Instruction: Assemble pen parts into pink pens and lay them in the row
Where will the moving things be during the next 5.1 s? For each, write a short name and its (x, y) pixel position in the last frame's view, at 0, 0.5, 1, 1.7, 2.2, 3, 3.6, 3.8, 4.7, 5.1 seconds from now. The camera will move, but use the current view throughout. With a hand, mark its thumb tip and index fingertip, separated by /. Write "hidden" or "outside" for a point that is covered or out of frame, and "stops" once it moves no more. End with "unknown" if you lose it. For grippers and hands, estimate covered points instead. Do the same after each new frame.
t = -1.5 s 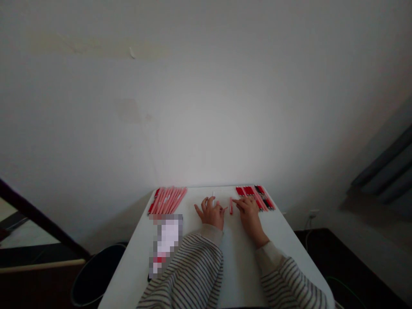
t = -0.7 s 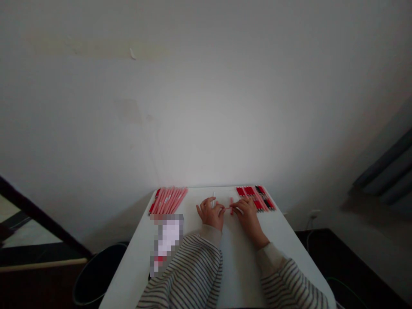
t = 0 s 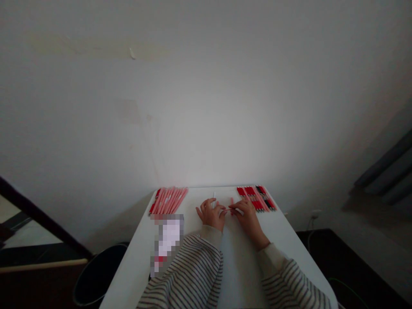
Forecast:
left hand: (225, 211)/(225, 209) (225, 210)/(225, 209) (226, 210)/(225, 209) (226, 210)/(226, 208) (225, 209)/(225, 208) (219, 206)/(218, 204) (222, 208)/(222, 205) (224, 209)/(223, 206) (223, 211)/(224, 207) (221, 210)/(220, 204)

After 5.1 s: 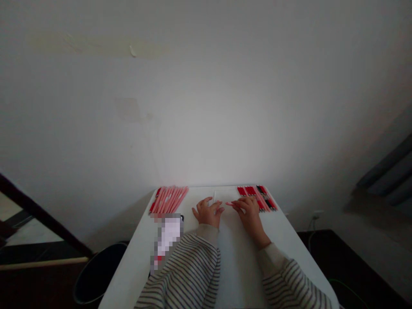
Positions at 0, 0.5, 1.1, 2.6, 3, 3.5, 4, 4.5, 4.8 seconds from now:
pink pen barrel: (234, 205) (234, 205) (234, 205) (221, 205) stops
pink pen body with red trim: (232, 204) (237, 201) (242, 202) (234, 203) stops

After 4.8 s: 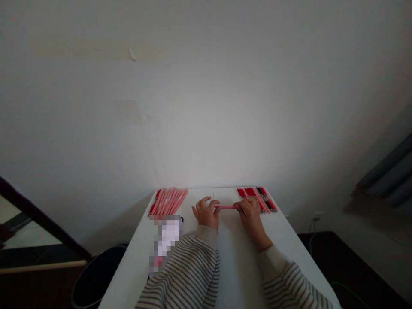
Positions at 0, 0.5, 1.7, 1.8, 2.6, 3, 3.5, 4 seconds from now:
pink pen barrel: (223, 207) (223, 208) (203, 200) (204, 203) (203, 203) hidden hidden hidden
white ink refill: (214, 197) (214, 197) (214, 197) (214, 197) (214, 197) (214, 197) (219, 203) (224, 203)
left hand: (218, 207)/(218, 205) (218, 208)/(218, 206) (202, 202)/(199, 204) (202, 203)/(198, 205) (204, 208)/(200, 205) (214, 211)/(211, 209) (210, 209)/(211, 209) (207, 206)/(210, 206)

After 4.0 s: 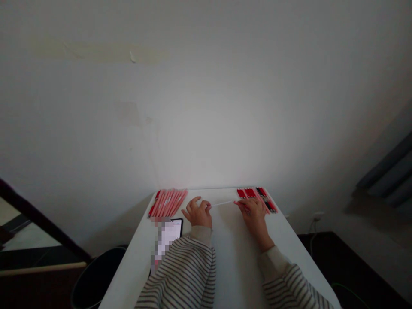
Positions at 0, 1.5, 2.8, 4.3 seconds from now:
pink pen body with red trim: (238, 203) (230, 211) stops
left hand: (207, 207)/(210, 207) (216, 210)/(218, 210) (210, 208)/(211, 207) (215, 210)/(217, 208)
right hand: (239, 204)/(239, 202) (231, 212)/(229, 209) (236, 209)/(233, 207) (234, 210)/(231, 209)

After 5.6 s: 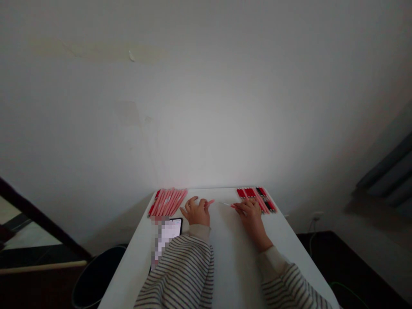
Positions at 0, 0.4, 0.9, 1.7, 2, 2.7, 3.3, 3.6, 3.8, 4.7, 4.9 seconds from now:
pink pen barrel: (210, 203) (212, 203) (212, 204) (216, 205) (220, 207) (223, 211) (224, 211) (225, 212) (225, 210) stops
left hand: (206, 204)/(206, 203) (208, 204)/(209, 202) (208, 203)/(209, 202) (211, 204)/(213, 203) (215, 207)/(217, 205) (219, 211)/(220, 211) (220, 210)/(221, 209) (221, 212)/(222, 210) (221, 211)/(221, 210) (219, 208)/(220, 207) (221, 208)/(222, 206)

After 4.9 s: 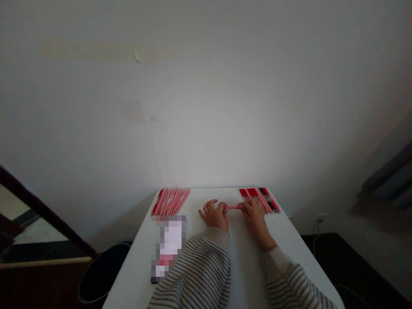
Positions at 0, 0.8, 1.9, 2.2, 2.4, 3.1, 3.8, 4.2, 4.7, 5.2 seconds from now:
pink pen body with red trim: (240, 207) (240, 208) (240, 207) (240, 207) (240, 207) (240, 208) (240, 207) (244, 208) (245, 203) (252, 203)
left hand: (225, 208)/(226, 206) (223, 206)/(224, 205) (223, 208)/(223, 207) (222, 208)/(223, 208) (222, 207)/(222, 208) (223, 207)/(223, 207) (223, 207)/(222, 205) (223, 208)/(222, 204) (230, 217)/(224, 207) (230, 222)/(223, 210)
right hand: (240, 206)/(239, 207) (239, 207)/(238, 206) (240, 206)/(239, 202) (240, 207)/(238, 204) (239, 208)/(237, 206) (239, 207)/(238, 206) (239, 208)/(239, 205) (239, 209)/(240, 207) (250, 196)/(245, 199) (260, 195)/(254, 203)

